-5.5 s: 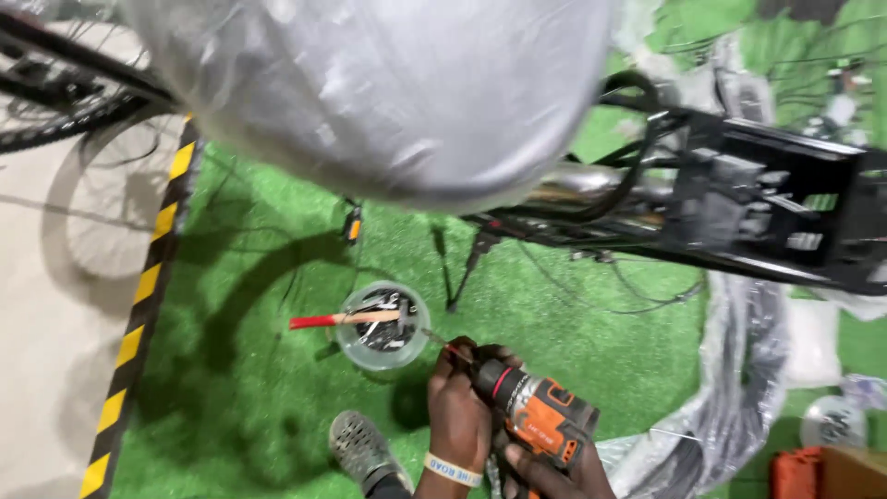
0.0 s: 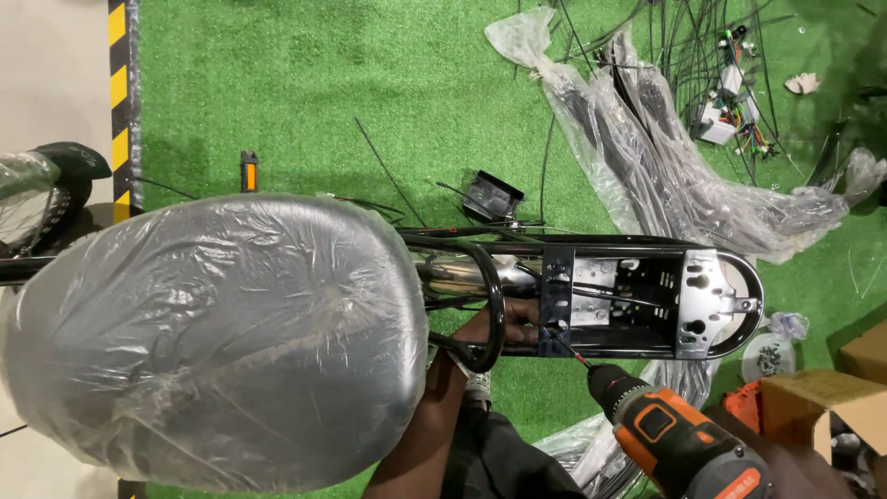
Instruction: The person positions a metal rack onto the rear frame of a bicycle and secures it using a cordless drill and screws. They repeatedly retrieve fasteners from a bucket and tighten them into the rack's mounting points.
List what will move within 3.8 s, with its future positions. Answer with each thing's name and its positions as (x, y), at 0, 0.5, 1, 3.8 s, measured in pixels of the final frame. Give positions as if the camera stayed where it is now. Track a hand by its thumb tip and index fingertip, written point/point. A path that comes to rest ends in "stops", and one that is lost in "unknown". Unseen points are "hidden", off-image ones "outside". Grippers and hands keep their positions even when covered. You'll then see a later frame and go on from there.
orange and black cordless drill: hidden hidden (662, 446) (683, 468)
left hand: (525, 340)/(536, 328) (540, 340)/(543, 331) (540, 342)/(540, 337) (549, 347)/(559, 336)

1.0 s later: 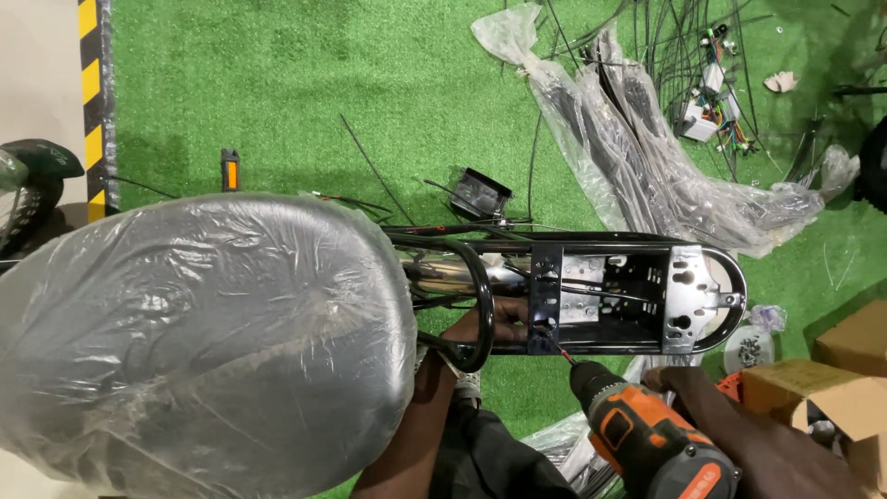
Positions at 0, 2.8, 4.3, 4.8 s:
orange and black cordless drill: (646, 435) (666, 456) hidden hidden
left hand: (527, 337)/(527, 332) (536, 341)/(546, 330) (528, 338)/(540, 327) (511, 323)/(519, 309)
right hand: (646, 456)/(649, 379) (663, 498)/(641, 423) unknown

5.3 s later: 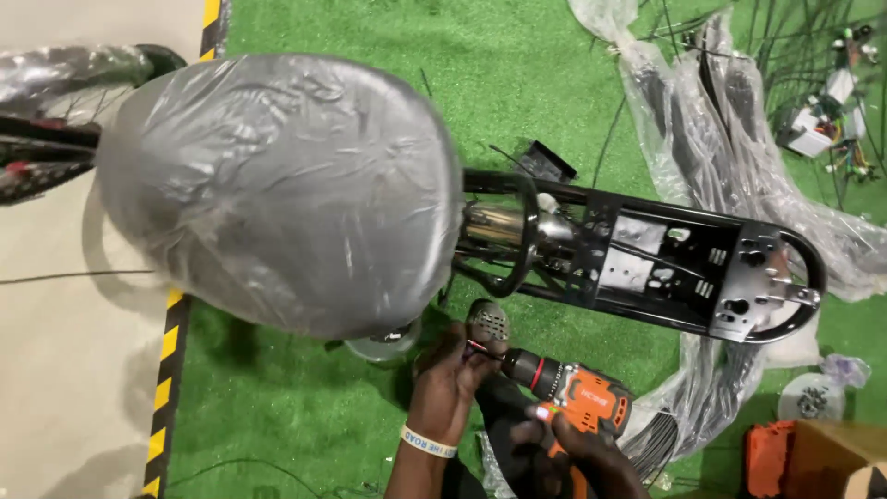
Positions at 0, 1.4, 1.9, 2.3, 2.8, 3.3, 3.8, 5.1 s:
orange and black cordless drill: (575, 396) (466, 411) (463, 392) (444, 358) (431, 356) (439, 355) (492, 374) (661, 341)
left hand: (463, 331)/(475, 331) (391, 336)/(388, 331) (386, 335)/(389, 335) (378, 336)/(378, 333) (389, 335)/(388, 334) (384, 344)/(382, 345) (449, 370)/(449, 367) (678, 404)/(677, 397)
right hand: (563, 420)/(522, 403) (454, 425)/(460, 401) (451, 407)/(454, 391) (453, 361)/(458, 361) (441, 365)/(451, 353) (448, 369)/(461, 351) (482, 392)/(490, 378) (696, 412)/(698, 396)

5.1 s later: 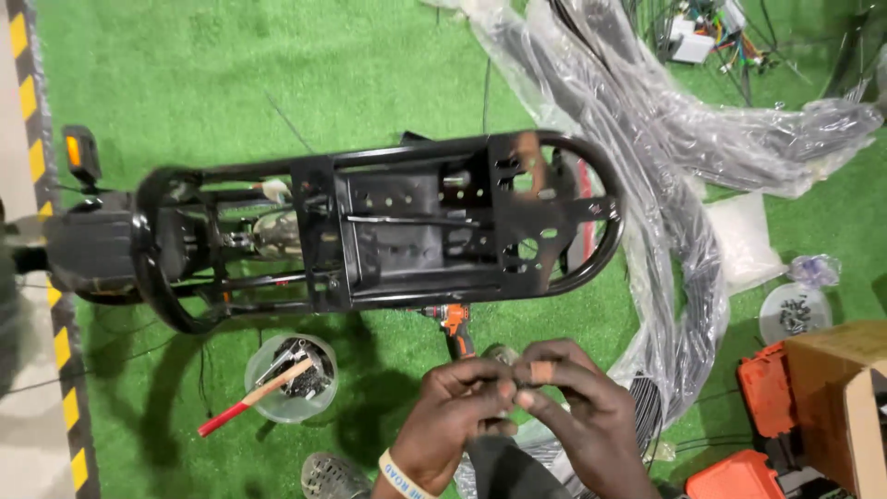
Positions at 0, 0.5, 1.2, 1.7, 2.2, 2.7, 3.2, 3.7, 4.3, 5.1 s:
small dark screw: (510, 387) (542, 355) (549, 293) (507, 76) (502, 96) (503, 92) hidden hidden hidden hidden
left hand: (515, 390)/(515, 380) (530, 343)/(516, 338) (508, 290)/(490, 297) (493, 248)/(502, 241) (494, 248)/(508, 235) (526, 300)/(500, 247) (524, 134)/(479, 122) (549, 63)/(512, 107) (541, 71)/(504, 103) (518, 70)/(482, 137)
right hand: (518, 399)/(517, 376) (586, 356)/(580, 328) (557, 310)/(562, 294) (510, 59)/(522, 67) (495, 80)/(499, 97) (495, 75)/(499, 88) (505, 78)/(500, 87) (608, 262)/(608, 267) (551, 255)/(550, 245) (578, 183)/(593, 173)

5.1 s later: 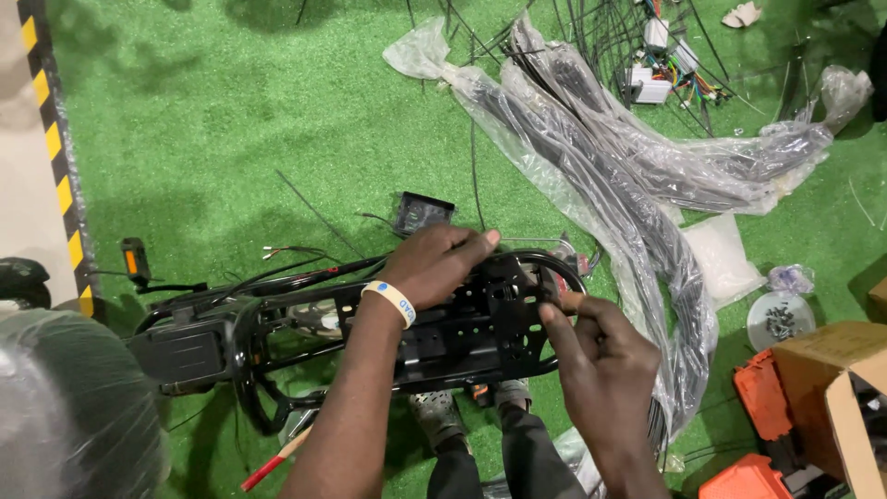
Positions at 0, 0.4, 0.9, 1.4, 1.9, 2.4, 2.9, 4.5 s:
orange and black cordless drill: (481, 394) (481, 394) (481, 394) (481, 394) (481, 394) hidden hidden (527, 423)
left hand: (502, 240)/(481, 270) (482, 254)/(495, 259) (484, 255)/(495, 257) (485, 255)/(494, 258) (501, 246)/(489, 250) (535, 385)/(537, 367) (511, 425)/(530, 427) (524, 468)/(534, 456)
right hand: (552, 317)/(562, 304) (516, 291)/(525, 282) (513, 288)/(520, 282) (514, 285)/(525, 278) (546, 288)/(561, 279) (576, 347)/(538, 325) (602, 392)/(595, 391) (529, 483)/(554, 459)

